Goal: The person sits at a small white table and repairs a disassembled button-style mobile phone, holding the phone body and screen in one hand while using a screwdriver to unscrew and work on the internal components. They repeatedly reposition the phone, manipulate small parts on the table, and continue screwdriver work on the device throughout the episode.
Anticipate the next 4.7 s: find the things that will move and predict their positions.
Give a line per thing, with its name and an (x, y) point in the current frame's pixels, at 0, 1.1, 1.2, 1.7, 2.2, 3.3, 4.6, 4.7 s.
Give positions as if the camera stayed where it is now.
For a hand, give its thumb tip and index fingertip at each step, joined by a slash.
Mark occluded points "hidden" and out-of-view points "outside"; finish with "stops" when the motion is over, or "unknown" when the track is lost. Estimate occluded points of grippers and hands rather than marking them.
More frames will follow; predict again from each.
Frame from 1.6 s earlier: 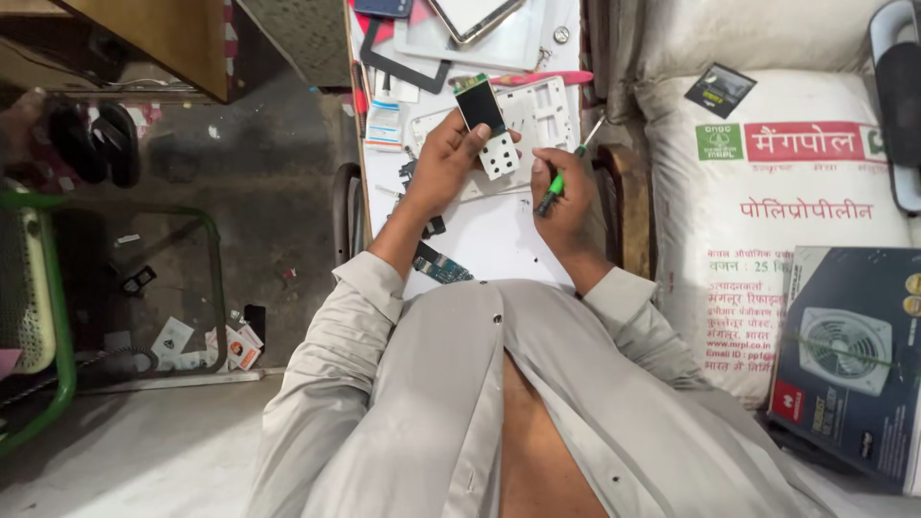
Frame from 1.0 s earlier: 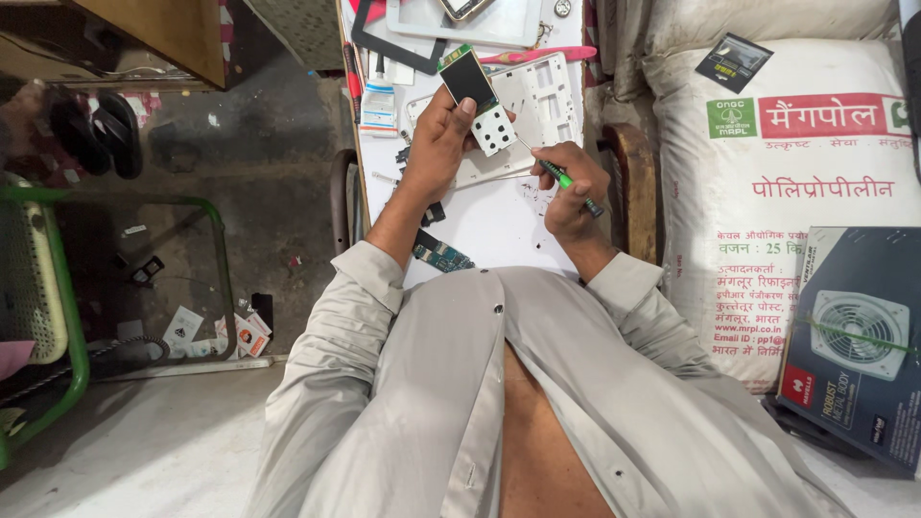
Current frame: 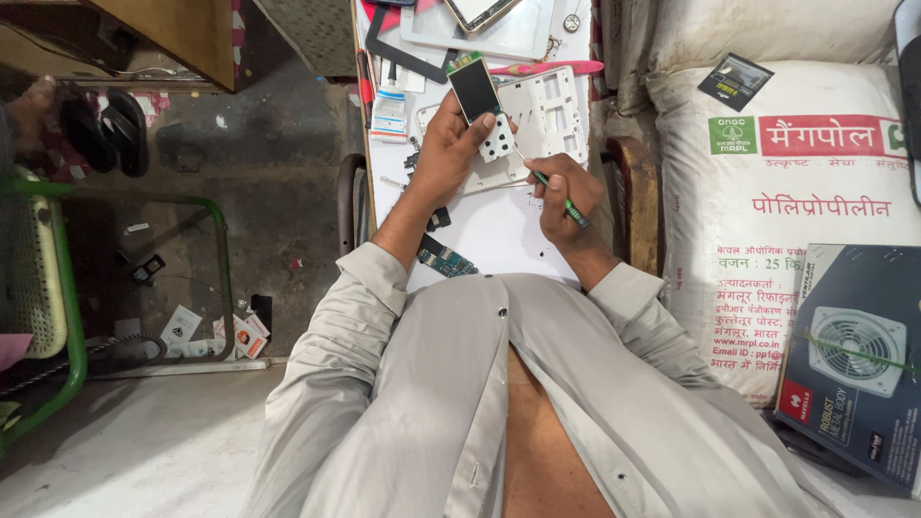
disassembled keypad phone with screen: (481, 107) (466, 106) (461, 109) (460, 118) (464, 123) stops
green and black screwdriver: (555, 194) (527, 160) (527, 162) (512, 184) stops
left hand: (492, 117)/(492, 89) (475, 109)/(480, 81) (473, 111)/(477, 81) (468, 117)/(475, 100) (473, 121)/(481, 104) stops
right hand: (555, 172)/(528, 165) (484, 158)/(489, 149) (483, 166)/(488, 153) (475, 182)/(473, 175) (477, 185)/(474, 180) stops

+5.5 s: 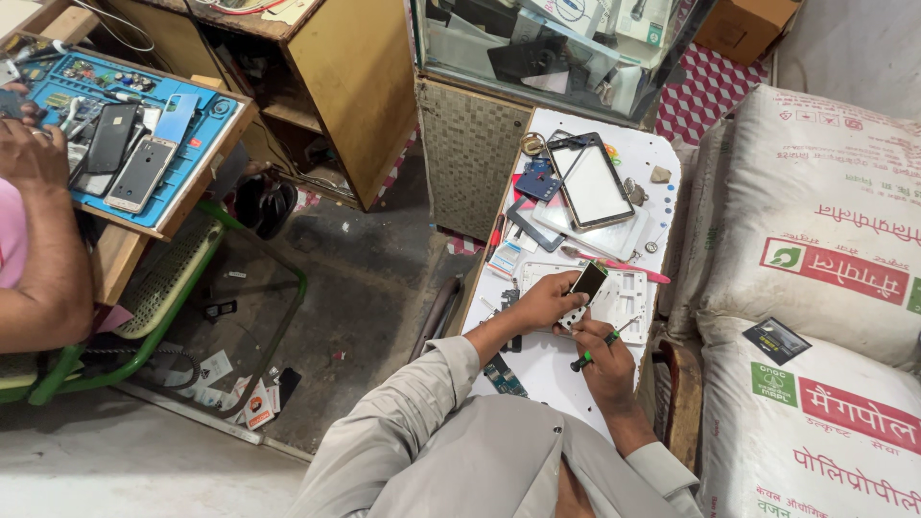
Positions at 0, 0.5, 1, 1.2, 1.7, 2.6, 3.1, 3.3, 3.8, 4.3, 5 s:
disassembled keypad phone with screen: (581, 296) (582, 296) (583, 296) (583, 291) (582, 288) (592, 300) (588, 303) (587, 304) (596, 313) (602, 312) (604, 312)
green and black screwdriver: (602, 347) (605, 346) (609, 344) (613, 342) (619, 334) (653, 334) (642, 332) (646, 333) (658, 337) stops
left hand: (586, 298)/(594, 294) (586, 297)/(595, 292) (587, 297)/(594, 288) (588, 294)/(592, 288) (588, 296)/(594, 281) (589, 315)/(596, 306) (581, 310)/(601, 300) (582, 312)/(602, 302) (583, 323)/(612, 306) (593, 338)/(612, 305) (596, 331)/(616, 304)
right hand: (575, 337)/(578, 333) (576, 336)/(578, 331) (578, 333)/(582, 330) (582, 332)/(585, 326) (584, 326)/(592, 320) (618, 320)/(631, 313) (620, 321)/(621, 311) (622, 321)/(622, 313) (637, 320)/(636, 311) stops

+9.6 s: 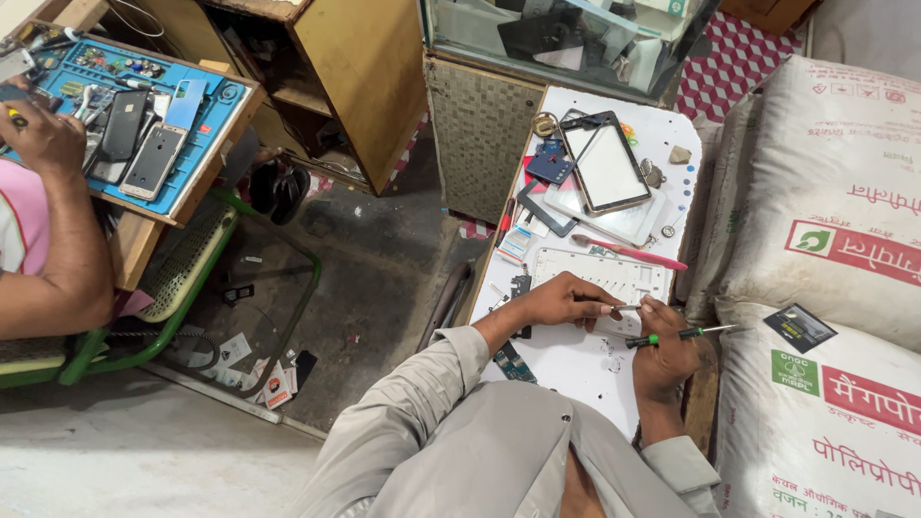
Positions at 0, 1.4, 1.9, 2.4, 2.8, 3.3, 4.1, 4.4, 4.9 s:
green and black screwdriver: (672, 335) (674, 332) (674, 327) (668, 331) (670, 324) (673, 320) (674, 305) stops
left hand: (608, 311)/(619, 309) (609, 313)/(618, 314) (610, 311)/(618, 312) (606, 307)/(614, 307) (607, 300)/(615, 304) (606, 299)/(615, 300) (607, 287)/(618, 289) stops
right hand: (644, 311)/(644, 305) (646, 310)/(650, 311) (646, 311)/(655, 313) (632, 318)/(650, 314) (647, 310)/(653, 309) (640, 304)/(654, 294) stops

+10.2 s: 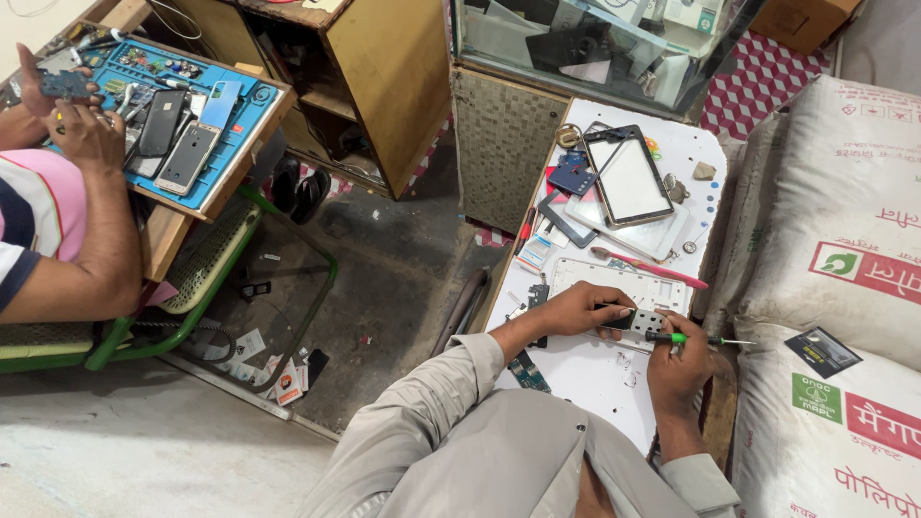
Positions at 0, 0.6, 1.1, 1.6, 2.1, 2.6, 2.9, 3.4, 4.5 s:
disassembled keypad phone with screen: (633, 319) (633, 319) (632, 319) (632, 319) (632, 319) (633, 316) (634, 317) (636, 316) (647, 300)
left hand: (624, 311)/(635, 314) (625, 311)/(635, 314) (624, 310)/(635, 312) (625, 310)/(635, 313) (625, 312)/(635, 313) (625, 315)/(635, 312) (624, 313)/(634, 312) (625, 314)/(638, 309) (629, 289)/(636, 282)

